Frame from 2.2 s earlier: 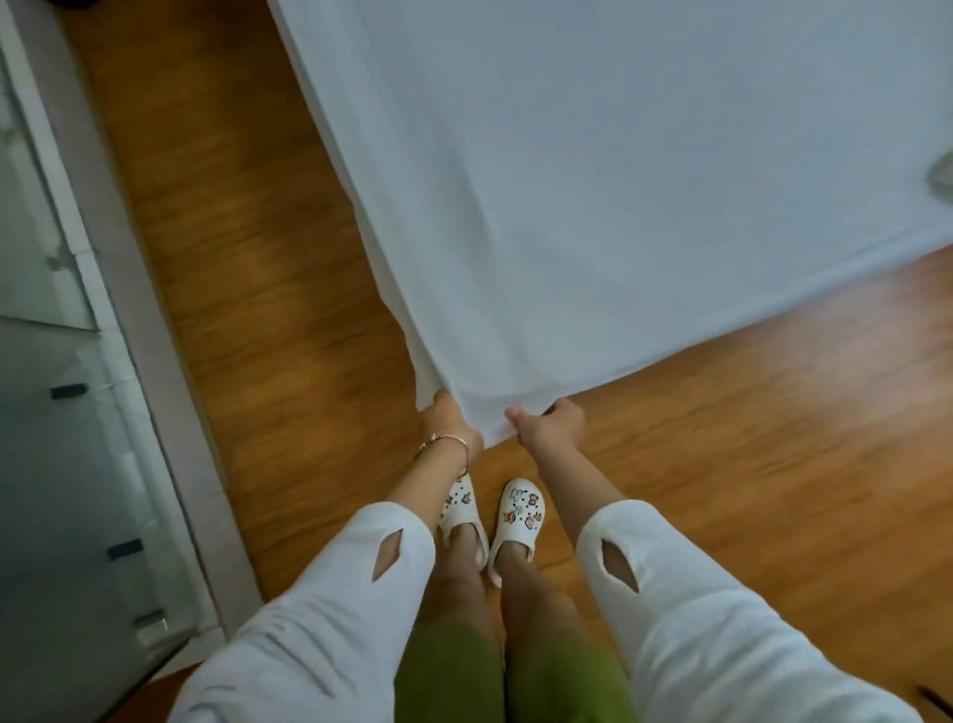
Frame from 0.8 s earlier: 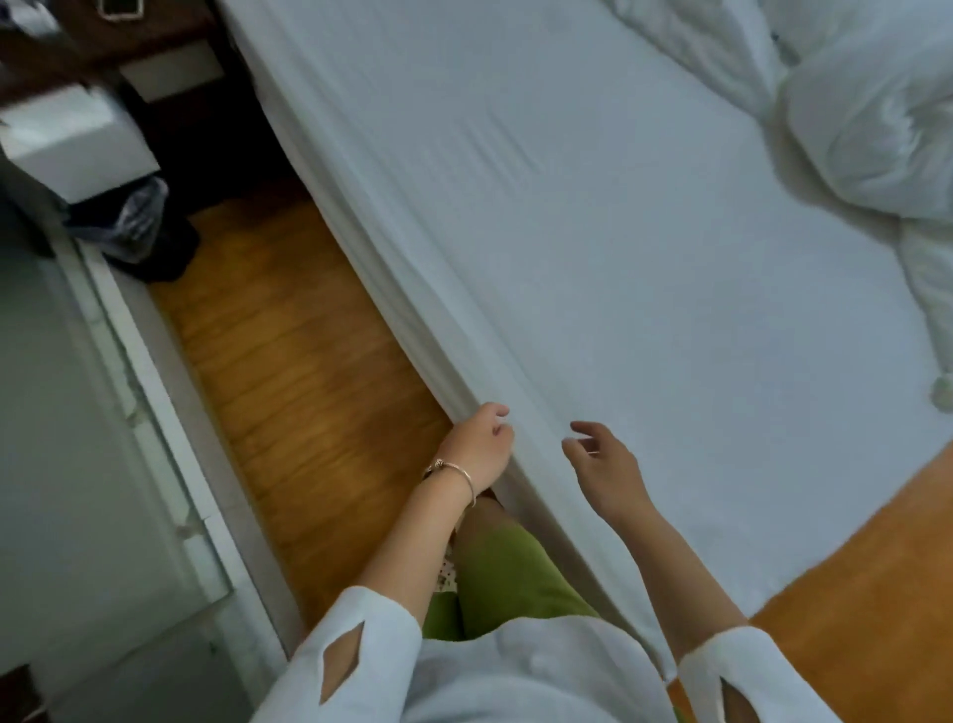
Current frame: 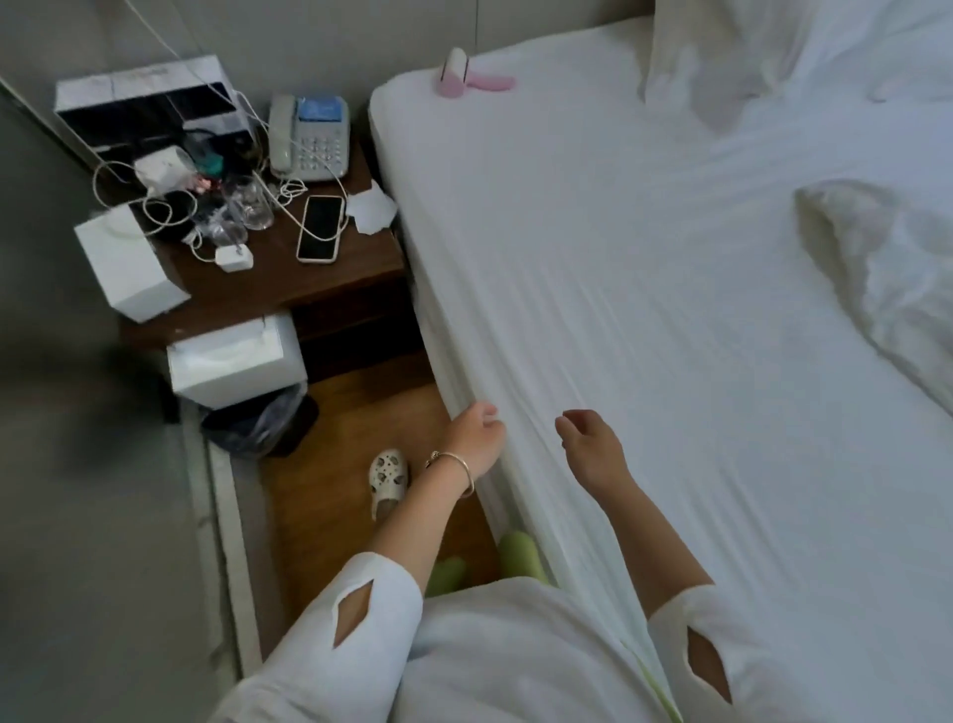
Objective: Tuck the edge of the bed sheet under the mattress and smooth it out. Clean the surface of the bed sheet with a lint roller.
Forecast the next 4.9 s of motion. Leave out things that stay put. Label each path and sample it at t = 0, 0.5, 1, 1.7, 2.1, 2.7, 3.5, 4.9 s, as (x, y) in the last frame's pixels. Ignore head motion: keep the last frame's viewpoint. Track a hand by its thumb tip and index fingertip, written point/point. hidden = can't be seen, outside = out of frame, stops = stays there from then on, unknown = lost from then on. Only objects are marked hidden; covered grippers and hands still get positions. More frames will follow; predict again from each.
pink lint roller: (463, 76) (463, 76) (463, 76) (461, 86) (477, 88) (569, 86) (600, 90) (655, 173)
left hand: (497, 421)/(498, 410) (439, 191)/(446, 193) (434, 111)/(432, 111) (449, 124)/(430, 109) (450, 125)/(431, 104) (529, 116)/(526, 99) (541, 144)/(537, 120) (604, 197)/(607, 177)
right hand: (560, 420)/(561, 419) (478, 202)/(479, 209) (470, 106)/(473, 114) (485, 91)/(489, 90) (473, 98)/(473, 109) (569, 91)/(571, 113) (598, 99)/(601, 115) (656, 177)/(638, 204)

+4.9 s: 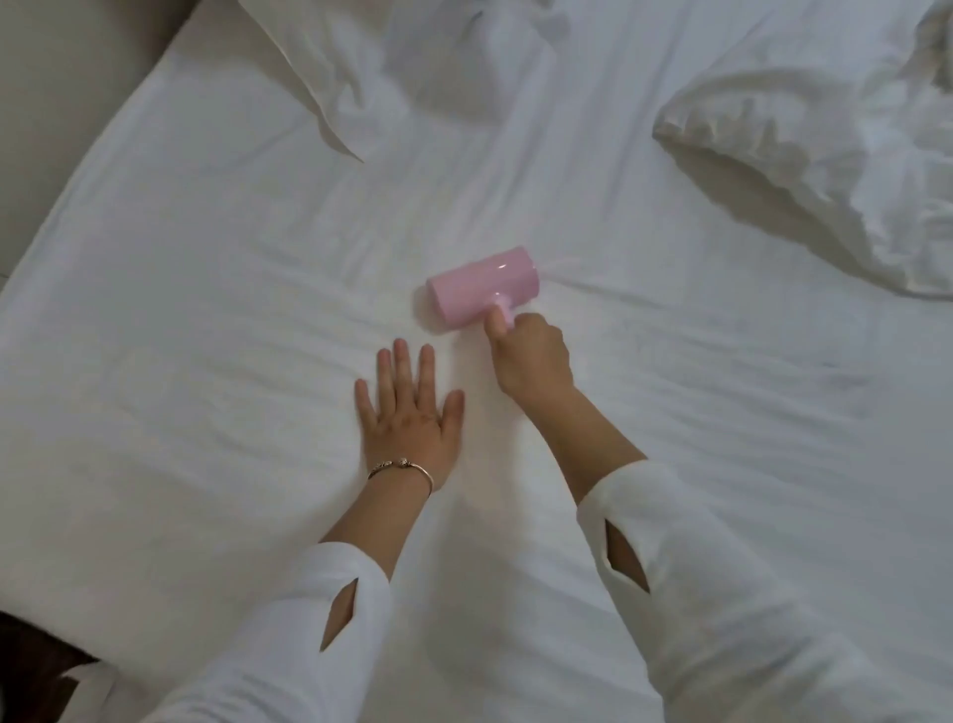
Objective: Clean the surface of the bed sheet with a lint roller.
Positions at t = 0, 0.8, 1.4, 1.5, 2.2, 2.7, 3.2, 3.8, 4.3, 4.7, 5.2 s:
pink lint roller: (485, 291) (496, 298) (515, 349) (541, 381) (669, 360) (670, 388) (657, 282) (714, 458) (730, 369) (732, 355) (725, 291)
left hand: (449, 391)/(419, 344) (451, 394)/(420, 351) (417, 356)/(402, 308) (442, 362)/(435, 315) (572, 338)/(571, 289) (568, 344)/(565, 287) (568, 342)/(562, 286) (622, 359)/(630, 308) (638, 342)/(649, 295) (630, 345)/(633, 293) (630, 354)/(629, 301)
right hand: (497, 303)/(501, 351) (506, 312)/(516, 358) (528, 378)/(543, 434) (558, 413)/(578, 474) (665, 385)/(655, 433) (660, 419)/(652, 464) (649, 302)/(645, 344) (701, 495)/(713, 566) (721, 395)/(700, 443) (721, 378)/(699, 424) (721, 305)/(695, 345)

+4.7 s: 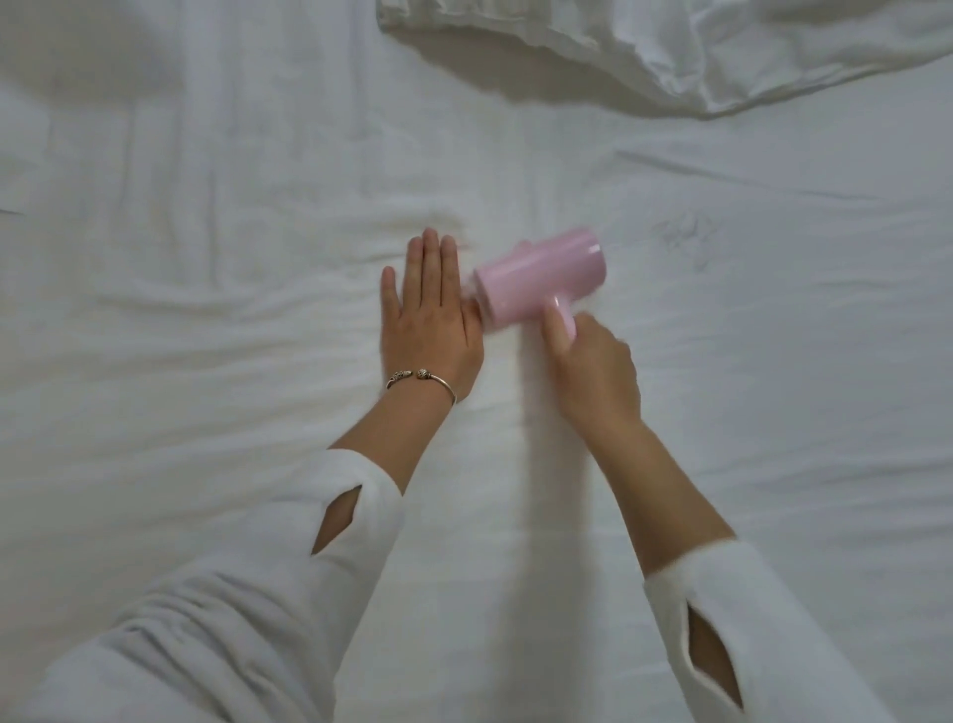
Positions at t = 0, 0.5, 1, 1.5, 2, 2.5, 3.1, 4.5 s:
pink lint roller: (542, 282) (510, 207) (610, 428) (799, 359) (684, 251) (708, 277) (627, 191) (649, 217)
left hand: (458, 297)/(436, 238) (463, 307)/(436, 249) (486, 383)/(454, 329) (618, 365)/(580, 317) (583, 283)/(546, 235) (584, 285)/(544, 237) (588, 297)/(542, 240) (529, 247)/(500, 192)
right hand: (554, 300)/(557, 351) (523, 218)/(526, 266) (625, 451)/(636, 505) (827, 379)/(813, 412) (691, 261)/(701, 306) (715, 290)/(729, 338) (631, 201)/(636, 240) (672, 229)/(684, 273)

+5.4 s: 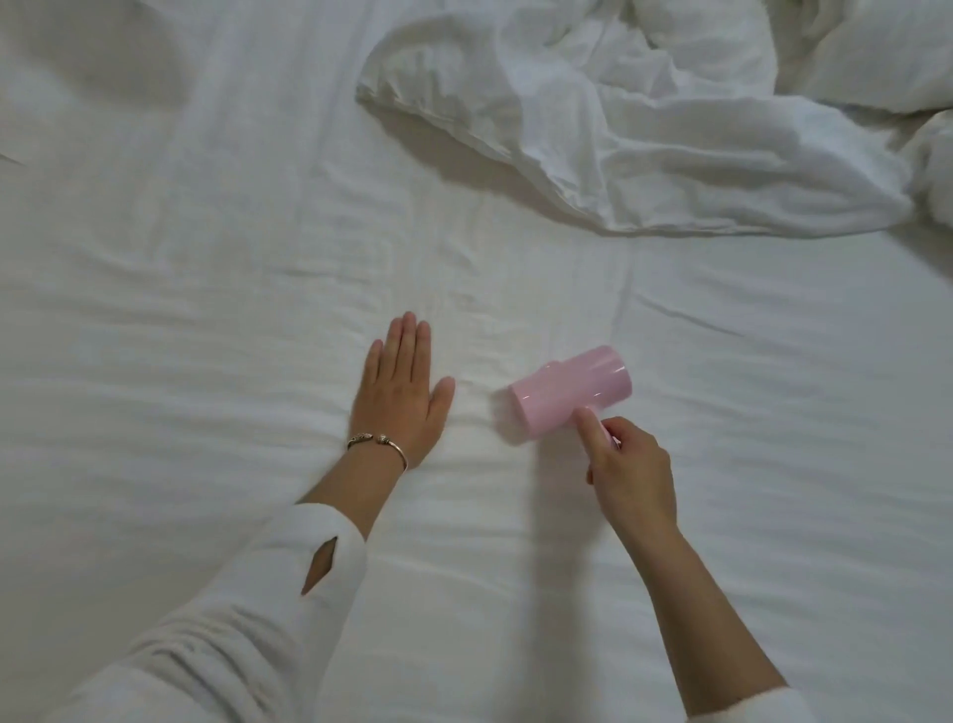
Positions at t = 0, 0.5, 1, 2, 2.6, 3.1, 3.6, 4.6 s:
pink lint roller: (573, 392) (449, 319) (536, 461) (575, 263) (604, 321) (557, 214) (651, 404) (700, 446)
left hand: (446, 376)/(416, 320) (470, 434)/(359, 352) (485, 521)/(420, 383) (577, 413)/(521, 312) (583, 456)/(533, 314) (575, 426)/(523, 291) (579, 453)/(541, 310) (634, 476)/(604, 331)
right hand: (585, 411)/(593, 457) (461, 332)/(475, 371) (546, 481)/(561, 529) (588, 274)/(581, 302) (618, 337)/(606, 362) (567, 218)/(564, 242) (664, 421)/(676, 473) (710, 468)/(698, 510)

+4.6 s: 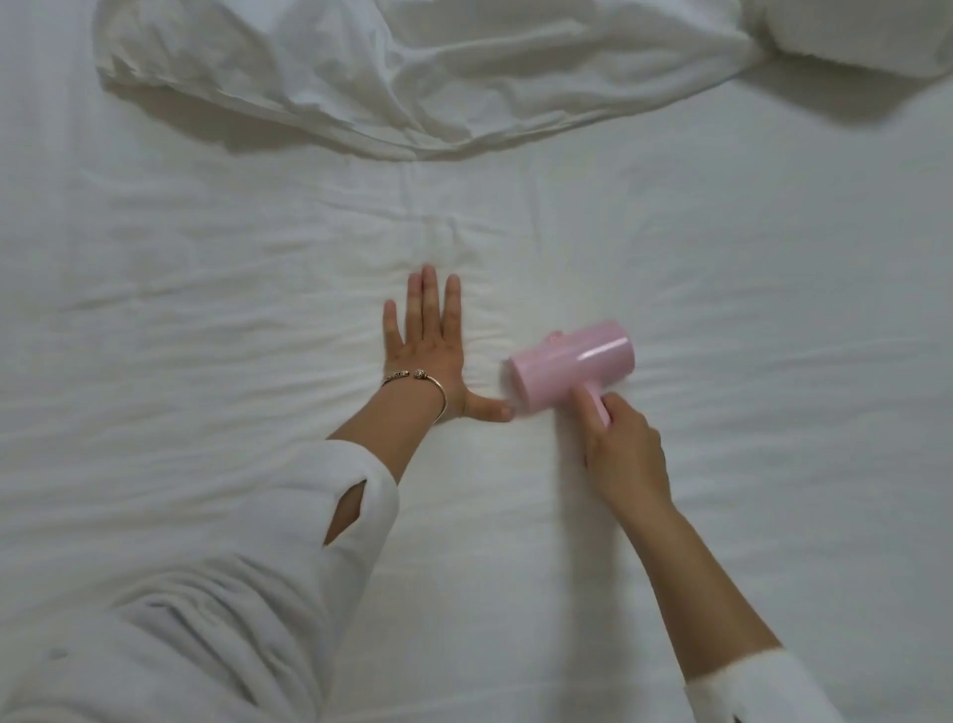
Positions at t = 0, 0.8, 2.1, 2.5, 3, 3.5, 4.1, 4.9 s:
pink lint roller: (573, 367) (560, 349) (679, 380) (706, 411) (856, 576) (860, 378) (877, 423) outside
left hand: (518, 417)/(448, 273) (511, 427)/(432, 289) (660, 529)/(585, 380) (671, 530)/(593, 386) (743, 628)/(727, 468) (869, 550)/(784, 418) (881, 585)/(798, 457) (948, 562)/(872, 415)
right hand: (584, 387)/(587, 432) (568, 371)/(570, 415) (697, 395)/(671, 426) (727, 432)/(701, 460) (876, 616)/(855, 625) (887, 390)/(846, 403) (906, 438)/(859, 448) outside

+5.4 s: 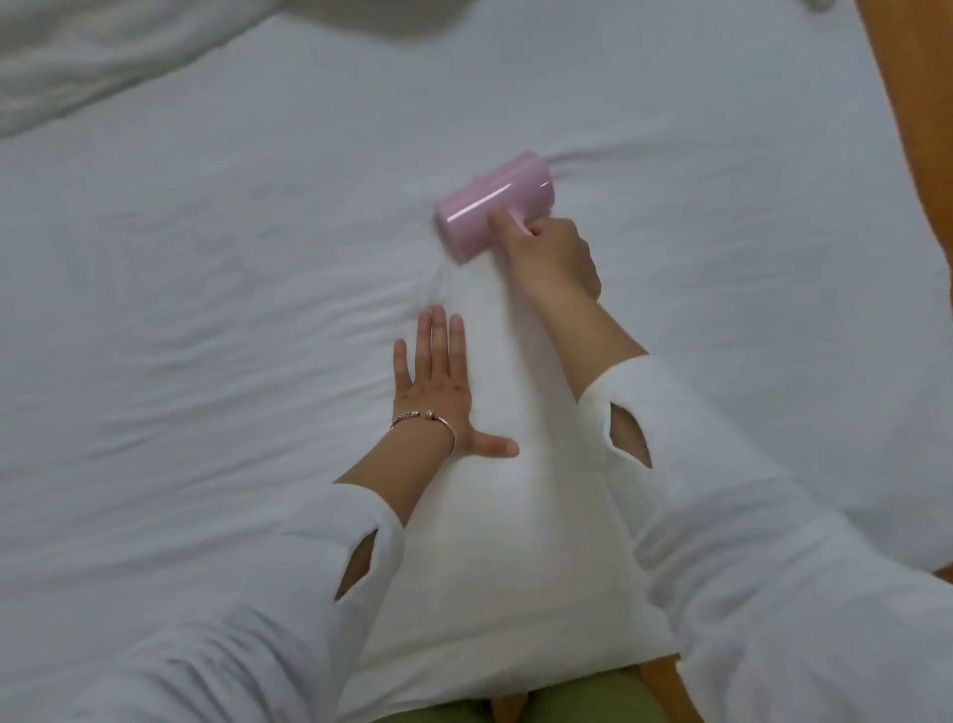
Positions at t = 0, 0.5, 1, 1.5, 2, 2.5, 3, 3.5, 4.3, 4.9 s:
pink lint roller: (497, 207) (560, 338) (598, 392) (499, 128) (581, 268) (667, 319) (662, 183) (697, 344) (798, 486) (793, 347)
left hand: (524, 447)/(449, 314) (523, 452)/(451, 315) (522, 421)/(450, 312) (480, 260)/(446, 213) (482, 264)/(446, 217) (545, 279)/(537, 228) (599, 295)/(596, 245) (593, 315)/(586, 261) (700, 386)/(716, 335) (704, 385)/(693, 321)
right hand: (499, 210)/(511, 249) (565, 353)/(573, 392) (605, 411)/(615, 458) (517, 130)/(520, 166) (596, 283)/(603, 313) (679, 347)/(679, 364) (672, 198)/(667, 229) (706, 362)/(710, 379) (801, 515)/(782, 541) (793, 369)/(781, 390)

